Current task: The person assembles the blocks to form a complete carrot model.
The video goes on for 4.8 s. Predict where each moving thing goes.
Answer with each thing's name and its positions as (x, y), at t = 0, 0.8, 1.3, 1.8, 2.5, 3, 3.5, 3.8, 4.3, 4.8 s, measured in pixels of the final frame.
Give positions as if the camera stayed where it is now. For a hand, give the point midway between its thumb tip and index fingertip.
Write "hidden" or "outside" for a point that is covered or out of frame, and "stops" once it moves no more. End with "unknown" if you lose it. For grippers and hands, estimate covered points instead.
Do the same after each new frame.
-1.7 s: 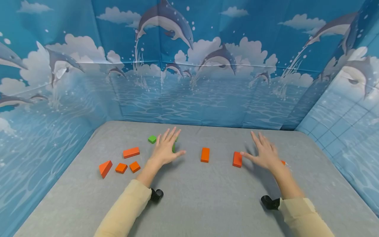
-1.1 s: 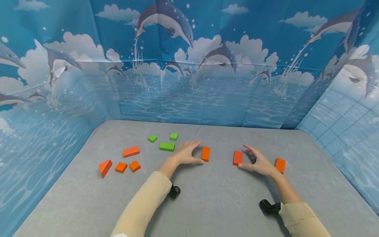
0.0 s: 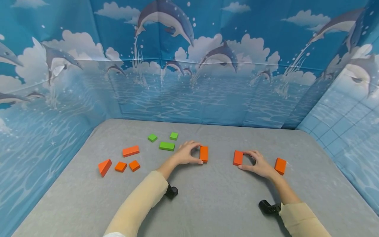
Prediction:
orange rectangular block: (204, 153) (195, 164) stops
red-orange rectangular block: (238, 158) (238, 158) (221, 160) (204, 163) stops
orange rectangular block: (281, 165) (281, 165) (281, 165) (281, 165) (281, 165) (281, 165) (281, 165) (280, 164) (277, 164) (232, 157)
left hand: (209, 154) (199, 165) stops
right hand: (247, 159) (247, 159) (230, 160) (212, 164) (211, 166) (227, 156) (282, 157) (287, 164) (283, 163) (239, 157)

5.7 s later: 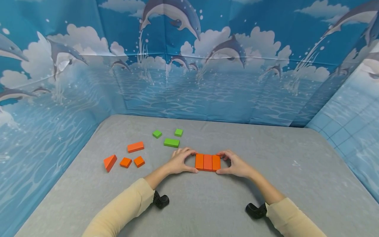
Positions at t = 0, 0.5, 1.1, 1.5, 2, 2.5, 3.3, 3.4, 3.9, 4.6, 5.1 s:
small orange square block: (139, 161) (139, 161) (139, 161) (139, 161) (139, 161) (139, 161) (191, 161) (200, 163) (213, 173) stops
left hand: (204, 162) (204, 162) (192, 158) (162, 158) (144, 162) (144, 163) (196, 162) (204, 165) (218, 173) stops

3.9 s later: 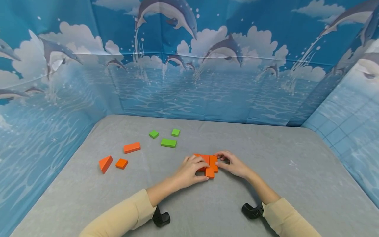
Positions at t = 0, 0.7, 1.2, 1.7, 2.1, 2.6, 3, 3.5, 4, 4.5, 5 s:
small orange square block: (121, 163) (121, 163) (121, 163) (121, 163) (121, 163) (121, 163) (122, 163) (124, 163) (147, 157) (190, 164) (201, 173)
left hand: (215, 173) (214, 175) (213, 174) (168, 157) (137, 162) (127, 167) (127, 167) (130, 166) (153, 160) (195, 165) (206, 174)

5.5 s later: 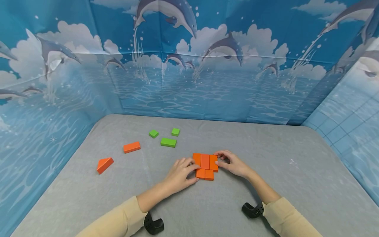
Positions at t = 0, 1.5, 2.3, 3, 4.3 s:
red-orange rectangular block: (132, 147) (132, 147) (132, 147) (132, 147) (200, 182)
left hand: (205, 174) (211, 170) (135, 144) (133, 148) (201, 181)

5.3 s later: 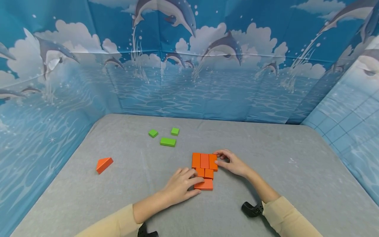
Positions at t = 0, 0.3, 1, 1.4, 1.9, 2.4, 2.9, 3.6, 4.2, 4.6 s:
left hand: (208, 186) (210, 185) (210, 184) (209, 183) (166, 158) (115, 158) (112, 165) (105, 167) (114, 165) (114, 165)

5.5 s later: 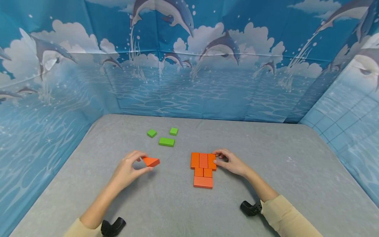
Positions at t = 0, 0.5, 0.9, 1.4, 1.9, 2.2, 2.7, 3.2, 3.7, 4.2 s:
orange triangular block: (151, 162) (195, 183) (204, 190) stops
left hand: (156, 164) (202, 186) (211, 192) (211, 193) (211, 192) (211, 191) (210, 191) (210, 191) (209, 188) (174, 139)
right hand: (219, 157) (219, 157) (220, 157) (220, 157) (219, 157) (219, 157) (220, 157) (217, 164) (216, 169) (216, 169)

